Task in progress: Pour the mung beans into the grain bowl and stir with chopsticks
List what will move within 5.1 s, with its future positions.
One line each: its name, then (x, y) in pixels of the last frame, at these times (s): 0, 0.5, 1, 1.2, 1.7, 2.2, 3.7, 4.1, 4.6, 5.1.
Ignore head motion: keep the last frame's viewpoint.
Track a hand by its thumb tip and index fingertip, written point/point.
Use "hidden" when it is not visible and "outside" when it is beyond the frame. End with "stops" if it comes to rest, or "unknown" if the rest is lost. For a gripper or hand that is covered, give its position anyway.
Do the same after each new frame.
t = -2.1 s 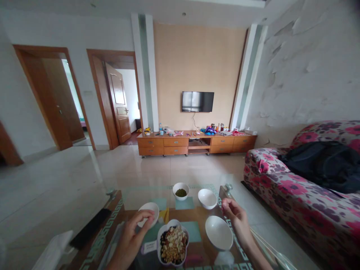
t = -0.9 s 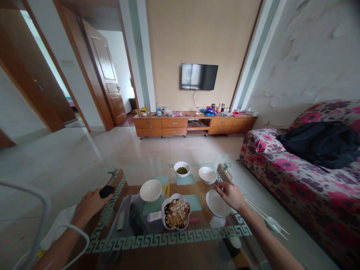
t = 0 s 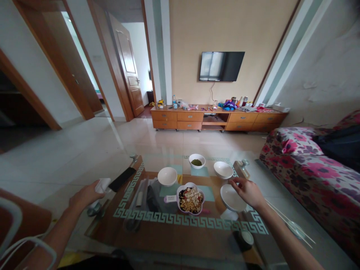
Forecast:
white ceramic bowl: (197, 161) (197, 161) (197, 161) (197, 161) (197, 161) (197, 161) (196, 161) (207, 172) (199, 187) (192, 189)
right hand: (230, 181)/(230, 184) (231, 181)/(229, 184) (231, 182)/(230, 184) (232, 181)/(230, 184) (233, 182)/(231, 183) (229, 187)/(228, 185) (202, 162)/(204, 162) (216, 172)/(215, 171) (208, 186)/(206, 179) (201, 187)/(198, 179)

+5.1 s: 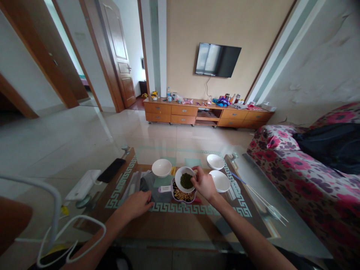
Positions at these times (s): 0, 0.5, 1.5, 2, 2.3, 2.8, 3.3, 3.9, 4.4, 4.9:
white ceramic bowl: (186, 179) (181, 181) (183, 179) (192, 163) (191, 154) (185, 169) (185, 176) (182, 173) (181, 170) (183, 170)
left hand: (151, 203)/(148, 204) (151, 203)/(148, 204) (151, 203)/(148, 203) (151, 203)/(148, 204) (150, 203)/(149, 203) (150, 204)/(150, 204) (162, 195)/(161, 197) (188, 197)/(191, 182) (188, 193)/(191, 179) (186, 192)/(190, 178)
right hand: (194, 177)/(192, 171) (189, 181)/(187, 176) (189, 184)/(185, 179) (199, 164)/(200, 161) (194, 156)/(194, 155) (194, 170)/(189, 162) (195, 175)/(191, 166) (193, 177)/(188, 166) (188, 177)/(181, 166) (193, 171)/(188, 161)

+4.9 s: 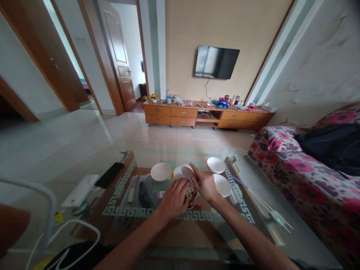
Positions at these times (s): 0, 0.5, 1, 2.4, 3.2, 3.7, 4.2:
white ceramic bowl: (183, 174) (182, 174) (187, 173) (195, 157) stops
white ceramic bowl: (160, 173) (160, 173) (160, 173) (168, 171) (182, 168) (200, 173) (203, 175)
white ceramic bowl: (222, 185) (222, 185) (222, 185) (222, 185) (218, 182) (220, 180) (221, 176)
left hand: (186, 198)/(191, 182) (188, 192)/(189, 184) (165, 188)/(170, 184) (161, 177)/(162, 174) (176, 172)/(174, 169) (190, 177)/(187, 172) (194, 164)/(192, 161)
right hand: (193, 175)/(188, 165) (193, 175)/(188, 165) (197, 176)/(189, 167) (197, 156)/(198, 158) (211, 188)/(214, 172) (216, 189)/(219, 169) (217, 181)/(222, 166)

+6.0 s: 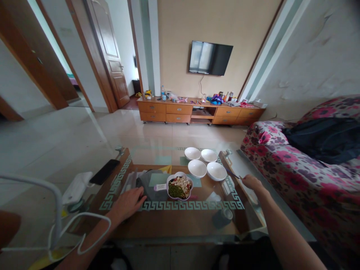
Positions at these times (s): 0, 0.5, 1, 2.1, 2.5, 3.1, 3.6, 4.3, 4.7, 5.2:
pair of chopsticks: (247, 187) (251, 175) (219, 173) (203, 187) (201, 186) (203, 184) (200, 187) (199, 188) (198, 188) (209, 171)
left hand: (144, 196)/(141, 199) (156, 195)/(159, 194) (172, 197)/(177, 194) (147, 193)/(142, 199) (143, 190)/(138, 197) stops
right hand: (242, 179)/(243, 182) (246, 174)/(247, 173) (218, 165)/(210, 173) (196, 188)/(200, 190) (199, 187)/(199, 188) (199, 186)/(202, 189) (196, 190)/(199, 192) (195, 190)/(198, 193) (194, 190)/(196, 193) (206, 171)/(211, 175)

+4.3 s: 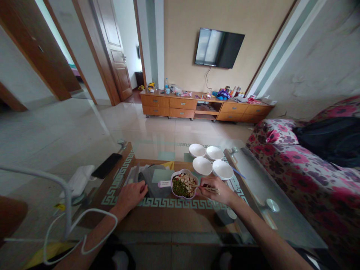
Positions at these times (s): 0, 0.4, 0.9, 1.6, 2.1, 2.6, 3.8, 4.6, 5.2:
pair of chopsticks: (205, 187) (205, 187) (216, 171) (218, 179) (203, 185) (203, 187) (214, 173) (203, 184) (203, 185)
right hand: (200, 189)/(203, 193) (199, 189)/(201, 192) (213, 170)/(217, 174) (212, 176)/(215, 179) (200, 187)/(202, 189) (197, 189)/(201, 192) (210, 173)/(214, 177) (199, 186)/(202, 189) (198, 184)/(201, 189)

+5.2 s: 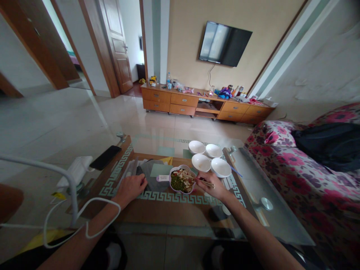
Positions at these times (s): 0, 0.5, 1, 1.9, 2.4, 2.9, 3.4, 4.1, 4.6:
pair of chopsticks: (201, 181) (213, 170) (212, 173) (200, 180) (211, 169) (215, 168) (204, 179) (200, 179) (216, 167)
right hand: (196, 180)/(199, 185) (210, 168)/(215, 173) (207, 170)/(211, 175) (195, 178)/(198, 183) (207, 168)/(210, 173) (210, 167)/(214, 172) (198, 178)/(201, 182) (194, 178)/(197, 183) (212, 165)/(214, 170)

